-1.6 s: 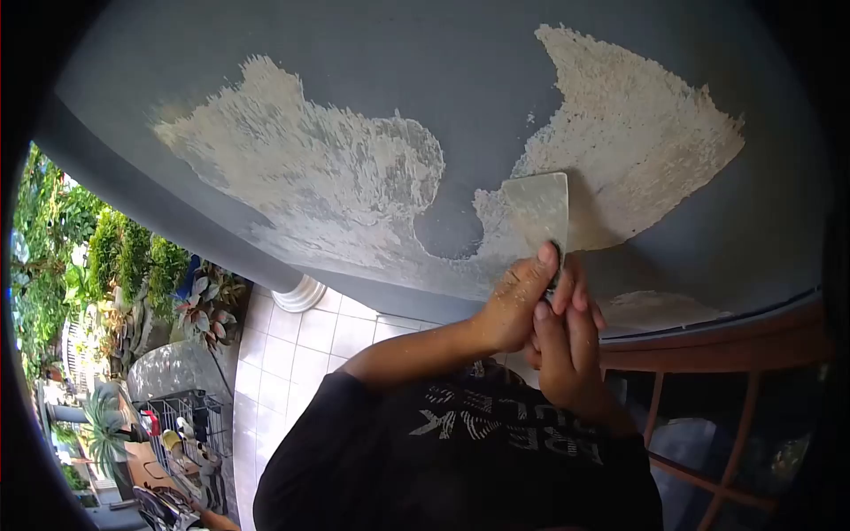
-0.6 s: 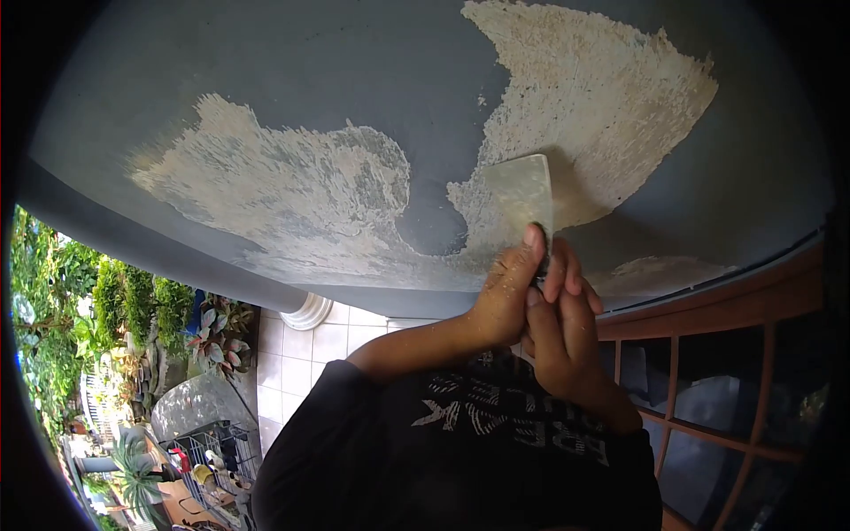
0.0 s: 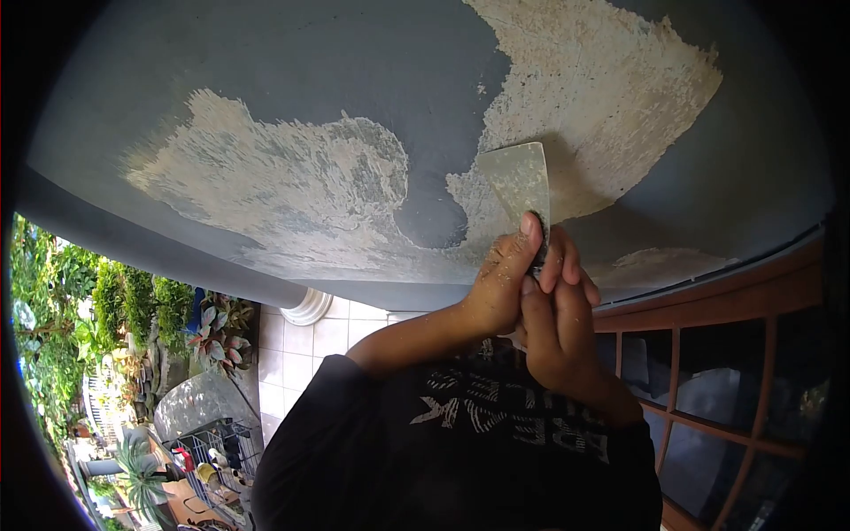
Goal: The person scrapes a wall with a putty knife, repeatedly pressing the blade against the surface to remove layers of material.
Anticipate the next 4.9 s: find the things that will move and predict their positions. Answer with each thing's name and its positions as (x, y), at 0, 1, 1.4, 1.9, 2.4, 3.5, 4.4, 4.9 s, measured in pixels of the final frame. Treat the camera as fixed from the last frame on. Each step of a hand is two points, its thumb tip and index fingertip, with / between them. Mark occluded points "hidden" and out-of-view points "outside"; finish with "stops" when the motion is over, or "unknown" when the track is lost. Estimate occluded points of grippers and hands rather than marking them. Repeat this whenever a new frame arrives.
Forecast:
metal putty knife: (525, 194) (535, 198) (498, 175) (527, 198) (522, 199) (527, 198) (520, 197) (520, 199)
left hand: (524, 213)/(540, 283) (526, 214)/(549, 288) (505, 196)/(534, 266) (523, 213)/(543, 285) stops

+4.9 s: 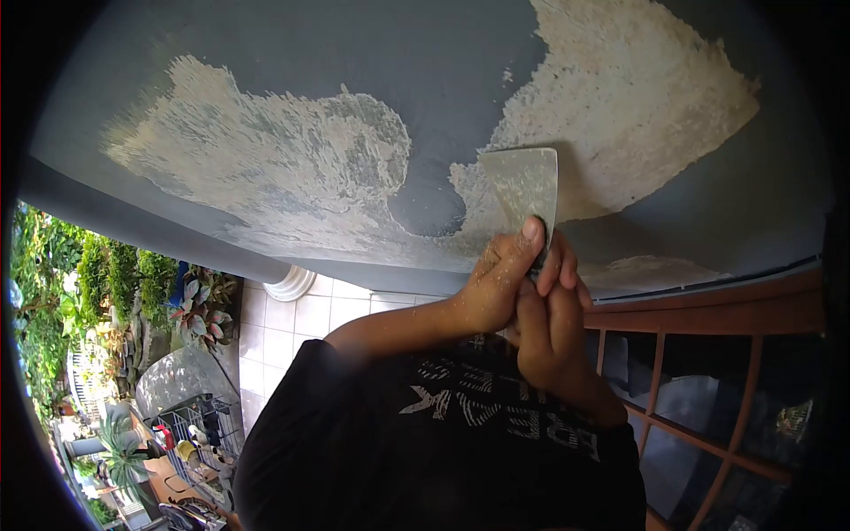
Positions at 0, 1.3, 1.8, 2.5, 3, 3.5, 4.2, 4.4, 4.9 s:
metal putty knife: (529, 198) (522, 202) (530, 204) (521, 201) (528, 204) (493, 180) (512, 187) (519, 195) (540, 210)
left hand: (527, 217)/(539, 291) (516, 223)/(533, 301) (526, 222)/(541, 297) (516, 221)/(535, 295) (527, 222)/(542, 295) (497, 212)/(523, 285) (505, 202)/(527, 279) (516, 214)/(531, 291) (534, 223)/(544, 299)
right hand: (526, 294)/(526, 274) (512, 304)/(515, 285) (523, 299)/(523, 269) (520, 302)/(522, 290) (523, 297)/(525, 288) (511, 281)/(512, 267) (512, 293)/(517, 254) (516, 293)/(517, 254) (523, 300)/(522, 284)

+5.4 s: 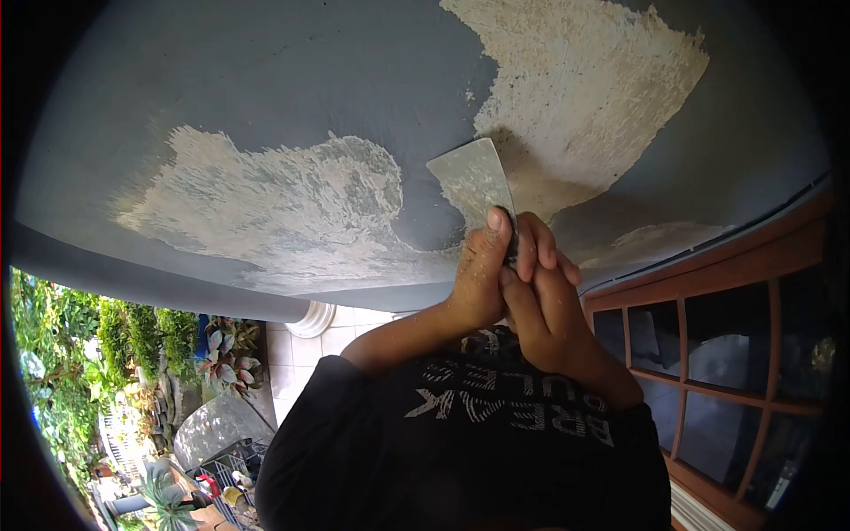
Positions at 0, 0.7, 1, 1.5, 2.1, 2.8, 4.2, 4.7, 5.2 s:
metal putty knife: (482, 190) (509, 200) (513, 201) (508, 201) (466, 187) (508, 200) (514, 194) (517, 193) (530, 198)
left hand: (492, 211)/(527, 277) (514, 220)/(541, 286) (514, 221)/(540, 287) (516, 216)/(541, 279) (478, 208)/(515, 267) (513, 217)/(537, 280) (517, 214)/(539, 285) (520, 211)/(540, 282) (531, 212)/(546, 282)
right hand: (510, 294)/(512, 281) (524, 291)/(524, 286) (524, 295)/(524, 289) (522, 289)/(520, 287) (504, 278)/(498, 273) (513, 289)/(509, 282) (518, 288)/(513, 290) (518, 286)/(514, 293) (525, 286)/(520, 291)

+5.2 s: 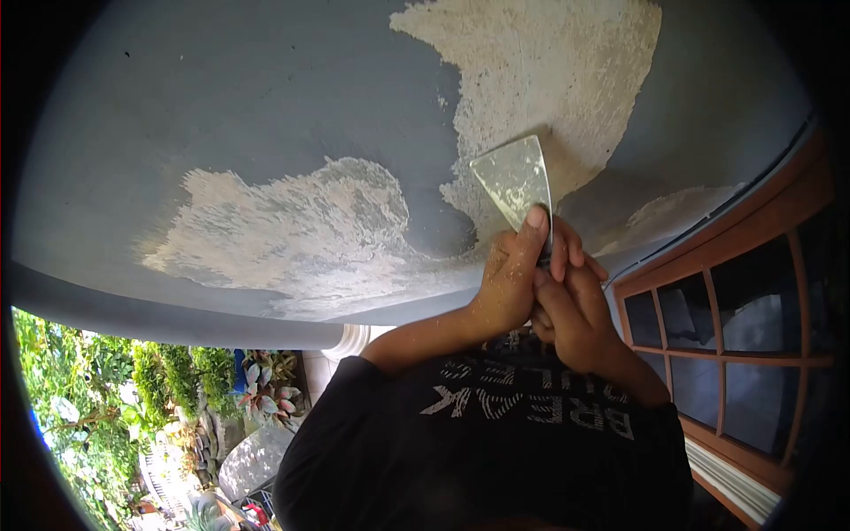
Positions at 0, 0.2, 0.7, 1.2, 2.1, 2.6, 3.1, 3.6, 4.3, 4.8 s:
metal putty knife: (523, 187) (479, 158) (526, 187) (511, 183) (510, 188) (520, 189) (515, 191) (494, 178) (510, 195) (506, 187)
left hand: (524, 200)/(553, 266) (489, 185)/(531, 251) (525, 206)/(554, 271) (516, 199)/(551, 264) (515, 198)/(547, 264) (520, 201)/(547, 268) (514, 200)/(543, 271) (503, 197)/(537, 269) (515, 208)/(543, 273) (514, 207)/(543, 274)
right hand: (534, 273)/(530, 280) (516, 265)/(515, 271) (533, 278)/(531, 281) (532, 276)/(529, 280) (527, 277)/(526, 273) (527, 279)/(526, 265) (530, 279)/(520, 255) (516, 271)/(516, 273) (523, 283)/(522, 280) (524, 277)/(523, 280)

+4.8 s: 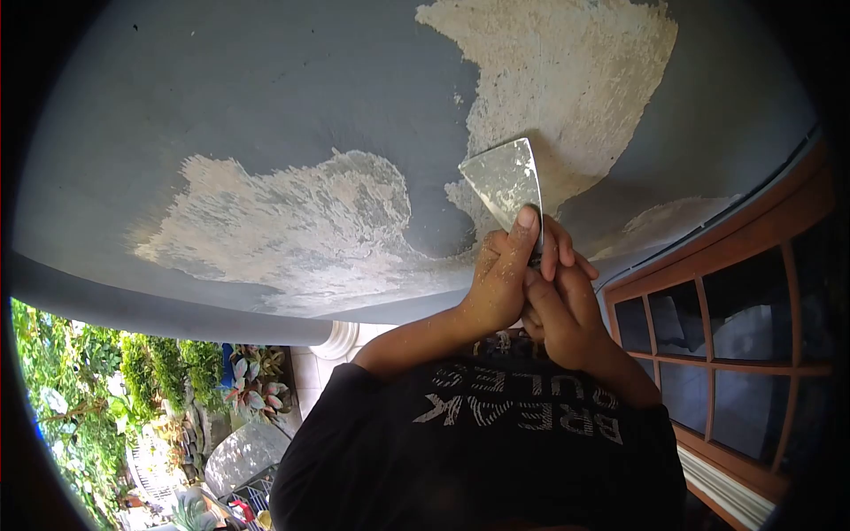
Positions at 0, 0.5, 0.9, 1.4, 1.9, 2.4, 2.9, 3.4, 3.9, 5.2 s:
metal putty knife: (513, 189) (514, 187) (517, 190) (513, 185) (509, 187) (522, 186) (493, 167) (522, 191) (528, 185) (520, 190)
left hand: (522, 209)/(546, 277) (522, 203)/(545, 272) (523, 206)/(547, 277) (526, 206)/(547, 272) (521, 202)/(549, 271) (524, 201)/(549, 269) (503, 185)/(536, 252) (527, 202)/(547, 272) (531, 198)/(557, 267) (523, 202)/(549, 269)
right hand: (526, 279)/(524, 283) (526, 279)/(524, 279) (528, 283)/(525, 284) (528, 276)/(525, 278) (528, 276)/(525, 279) (523, 283)/(522, 273) (516, 264)/(516, 257) (532, 277)/(533, 260) (536, 280)/(535, 278) (530, 281)/(525, 278)

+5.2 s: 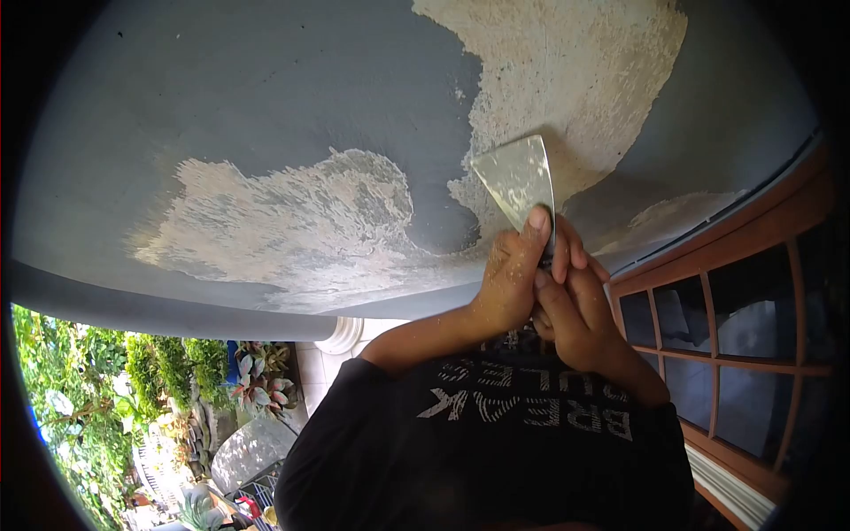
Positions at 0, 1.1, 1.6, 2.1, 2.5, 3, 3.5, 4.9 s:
metal putty knife: (525, 187) (519, 196) (519, 197) (514, 203) (520, 194) (530, 194) (515, 187) (514, 190)
left hand: (528, 200)/(554, 269) (521, 215)/(530, 286) (519, 217)/(525, 287) (518, 219)/(524, 288) (520, 214)/(532, 281) (529, 207)/(548, 277) (522, 201)/(546, 271) (521, 201)/(551, 266)
right hand: (535, 281)/(530, 278) (512, 281)/(510, 286) (510, 279)/(504, 285) (508, 284)/(504, 290) (511, 275)/(507, 282) (527, 275)/(528, 274) (530, 275)/(530, 262) (540, 273)/(531, 248)

